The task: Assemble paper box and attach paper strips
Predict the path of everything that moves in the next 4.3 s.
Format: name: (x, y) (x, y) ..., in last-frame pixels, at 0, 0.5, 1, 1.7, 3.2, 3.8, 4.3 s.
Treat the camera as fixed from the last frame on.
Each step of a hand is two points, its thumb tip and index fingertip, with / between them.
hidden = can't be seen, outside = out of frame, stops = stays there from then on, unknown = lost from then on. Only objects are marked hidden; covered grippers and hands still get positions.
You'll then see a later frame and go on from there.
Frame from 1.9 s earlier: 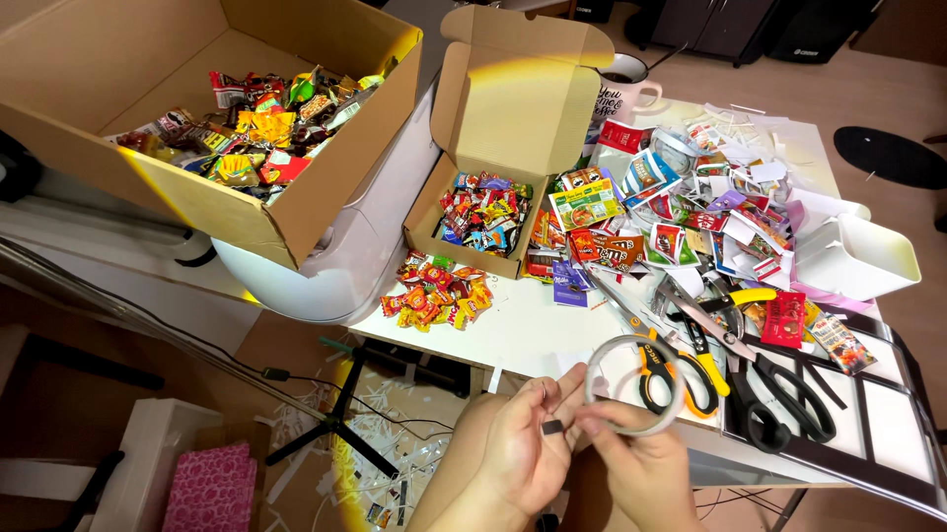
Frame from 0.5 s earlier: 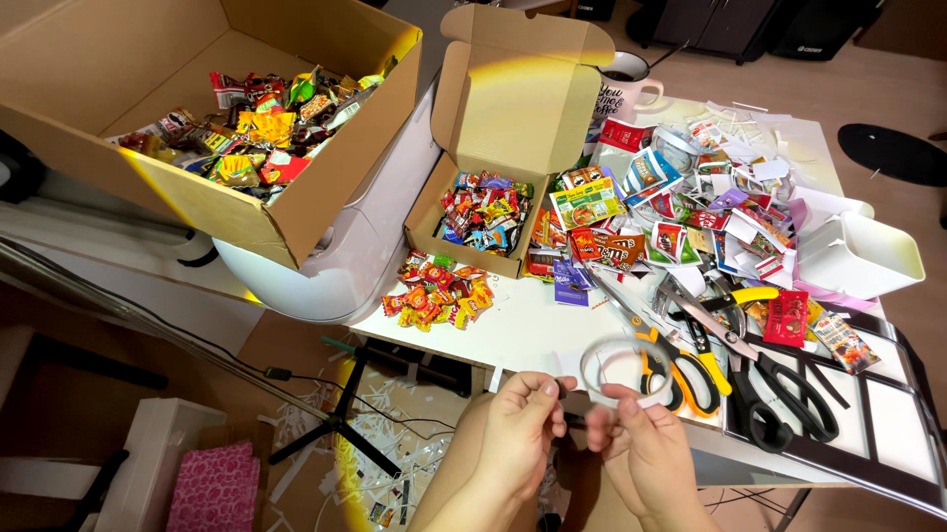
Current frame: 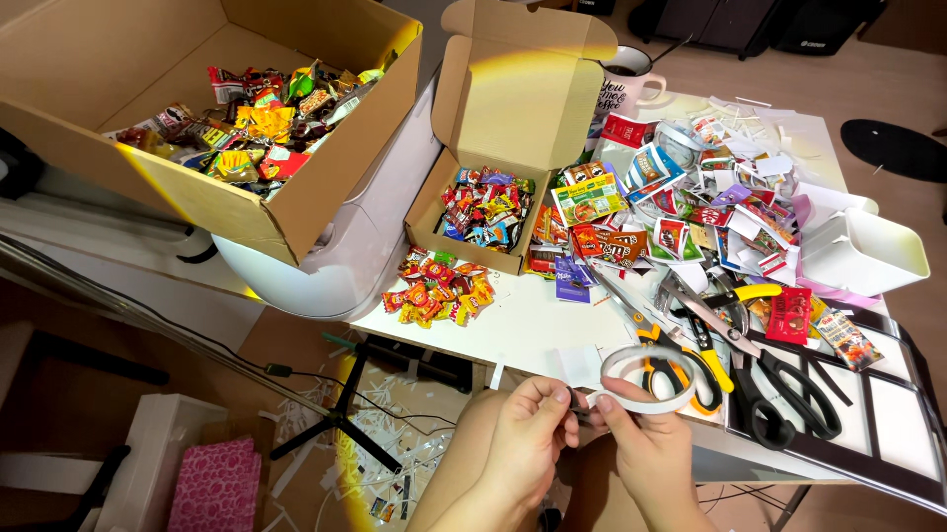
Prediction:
roll of double-sided tape: (648, 380) (646, 376) (634, 371) (662, 393) (579, 302) stops
small black magnet piece: (577, 402) (581, 409) (588, 406) (585, 417) (544, 382) (554, 393) hidden
left hand: (567, 391)/(565, 398) (574, 397)/(577, 401) (584, 401)/(589, 407) (577, 400)/(574, 403) (535, 381)/(542, 387) (524, 375)/(530, 383) (551, 410)/(558, 398)
right hand: (605, 403)/(606, 380) (597, 408)/(604, 390) (600, 409)/(605, 396) (603, 422)/(616, 415) (593, 377)/(572, 370) (568, 389)/(565, 369) (599, 397)/(593, 403)

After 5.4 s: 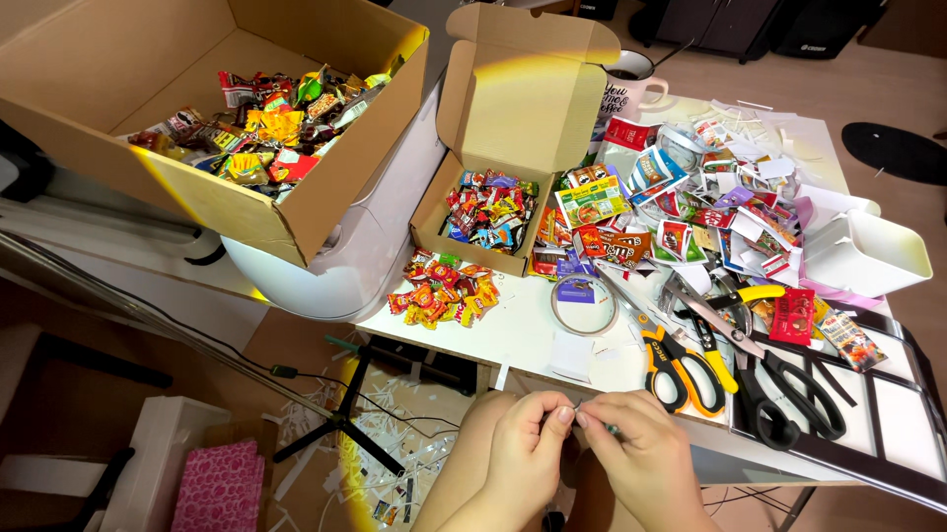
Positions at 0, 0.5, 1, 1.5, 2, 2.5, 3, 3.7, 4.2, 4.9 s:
small black magnet piece: (576, 412) (582, 415) (585, 417) (583, 426) (589, 419) (589, 429) (581, 415) stops
left hand: (565, 407)/(573, 416) (572, 414)/(577, 425) (574, 412)/(580, 420) (576, 421)/(583, 435) (572, 415)/(580, 418) (577, 419)/(586, 428) (570, 416)/(577, 422) (576, 421)/(582, 428) (575, 422)/(582, 430) (565, 417)/(571, 423)
right hand: (586, 419)/(583, 414) (594, 421)/(591, 422) (596, 415)/(588, 415) (588, 432)/(590, 432) (589, 435)/(584, 402) (593, 428)/(584, 420) (593, 425)/(587, 412) (595, 423)/(589, 420) (591, 423)/(590, 416) (601, 422)/(587, 406)

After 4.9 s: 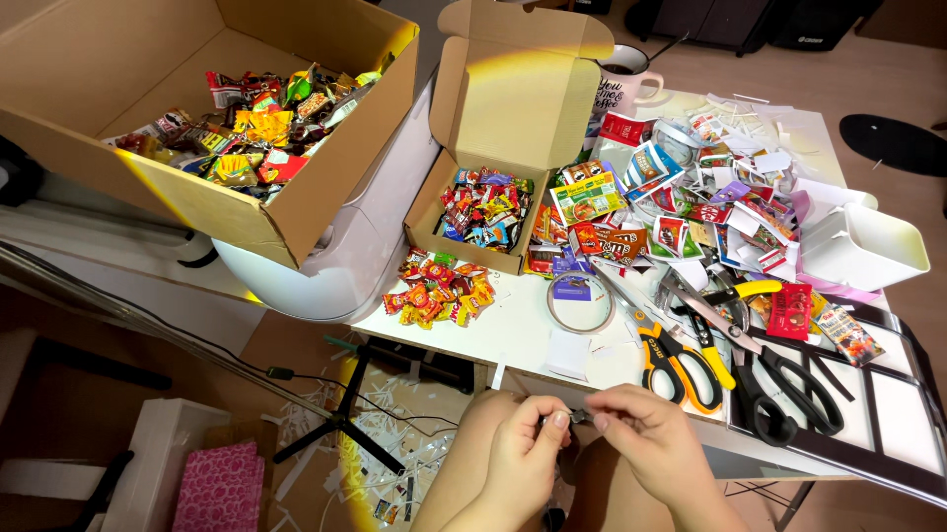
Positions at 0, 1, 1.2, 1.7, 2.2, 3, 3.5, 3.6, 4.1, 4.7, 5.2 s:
folded white paper packet: (567, 355) (552, 383) (562, 410) (569, 446) (571, 446) (590, 432) (594, 445) (598, 442) (591, 442) (588, 434) (559, 403)
small black magnet piece: (579, 417) (567, 384) (582, 397) (578, 439) (577, 440) (587, 434) (591, 442) (593, 439) (589, 440) (585, 432) (559, 402)
left hand: (563, 414)/(569, 421) (555, 400)/(562, 401) (552, 418)/(566, 422) (559, 452)/(558, 457) (573, 433)/(561, 460) (584, 432)/(579, 433) (584, 428)/(576, 448) (589, 441)/(585, 445) (585, 438)/(582, 449) (577, 421)/(575, 439) (547, 404)/(559, 396)
right hand: (599, 418)/(585, 403) (580, 393)/(570, 384) (586, 410)/(584, 406) (593, 458)/(593, 453) (595, 466)/(584, 455) (591, 437)/(585, 440) (598, 446)/(585, 446) (608, 443)/(591, 435) (595, 443)/(588, 445) (592, 435)/(585, 439) (587, 434)/(583, 424)

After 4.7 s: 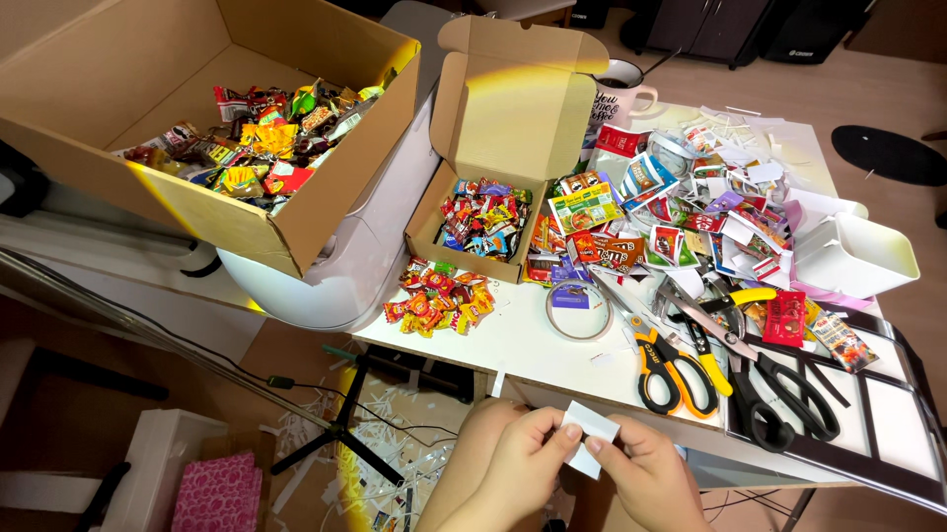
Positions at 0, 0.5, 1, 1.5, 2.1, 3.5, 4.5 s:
folded white paper packet: (587, 439) (558, 408) (565, 418) (545, 412) (564, 404) hidden hidden
small black magnet piece: (584, 437) (558, 408) (565, 417) (545, 412) (564, 401) hidden hidden
left hand: (576, 427)/(574, 445) (547, 410)/(558, 403) (551, 416)/(564, 415) (531, 409)/(529, 403) (571, 434)/(571, 430) (536, 407)/(544, 401) (484, 433)/(493, 418)
right hand: (591, 441)/(584, 445) (586, 440)/(582, 430) (591, 433)/(587, 417) (571, 374)/(573, 367) (582, 414)/(588, 386) (573, 392)/(570, 385) (601, 464)/(591, 454)

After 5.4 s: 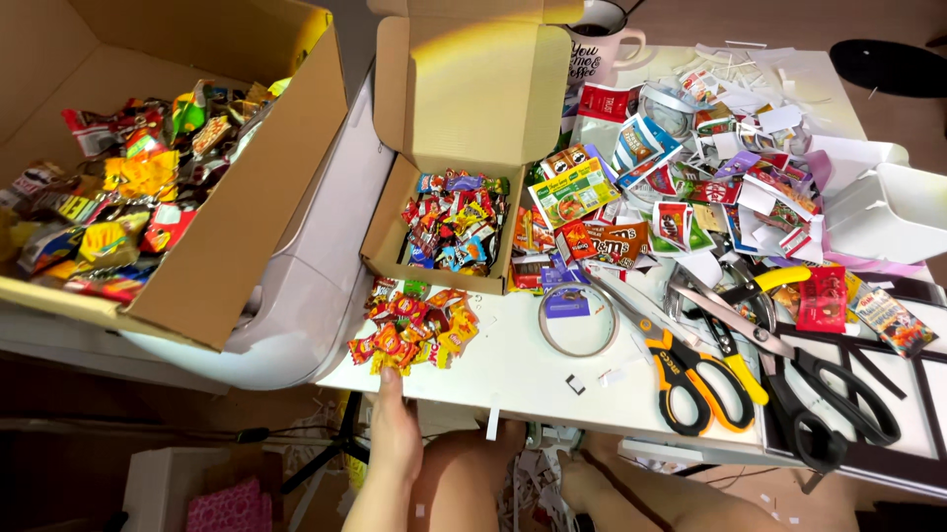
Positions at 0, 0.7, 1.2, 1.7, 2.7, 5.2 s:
slim white-handled craft tool: (627, 297) (627, 297) (627, 297) (634, 267) (585, 505) (593, 509)
left hand: (383, 367)/(383, 371) (378, 366)/(383, 363) (394, 362)/(388, 351) (393, 358)/(392, 349) (434, 446)/(436, 438) unknown
right hand: (576, 482)/(560, 449) (550, 470)/(546, 437) outside/(535, 528) (633, 280)/(637, 291) (602, 497)/(592, 494) (592, 428)/(582, 418)

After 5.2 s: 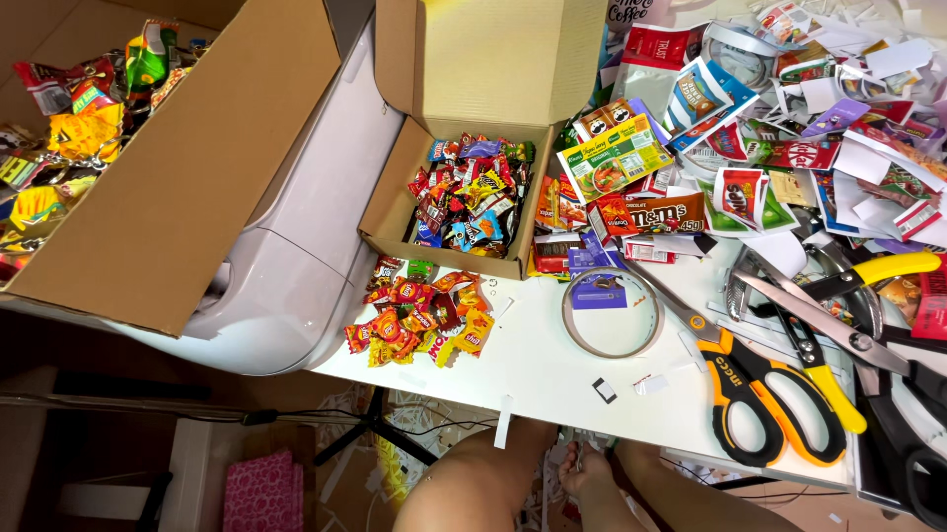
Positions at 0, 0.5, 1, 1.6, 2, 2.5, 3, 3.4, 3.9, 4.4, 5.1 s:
folded white paper packet: hidden hidden hidden (546, 460) (559, 487) (608, 488) (617, 495) (598, 499) (595, 497) (558, 508) (577, 492)
small black magnet piece: hidden hidden hidden (546, 460) (558, 484) (610, 488) (619, 493) (602, 497) (599, 495) (569, 512) (579, 492)
slim white-handled craft tool: (633, 510) (638, 516) (609, 437) outside (783, 389) (818, 464) stops
right hand: (635, 421)/(624, 410) (623, 426)/(616, 416) (615, 449)/(608, 451) outside/(656, 521) (779, 377)/(796, 349) (734, 452)/(745, 413) outside outside outside outside outside

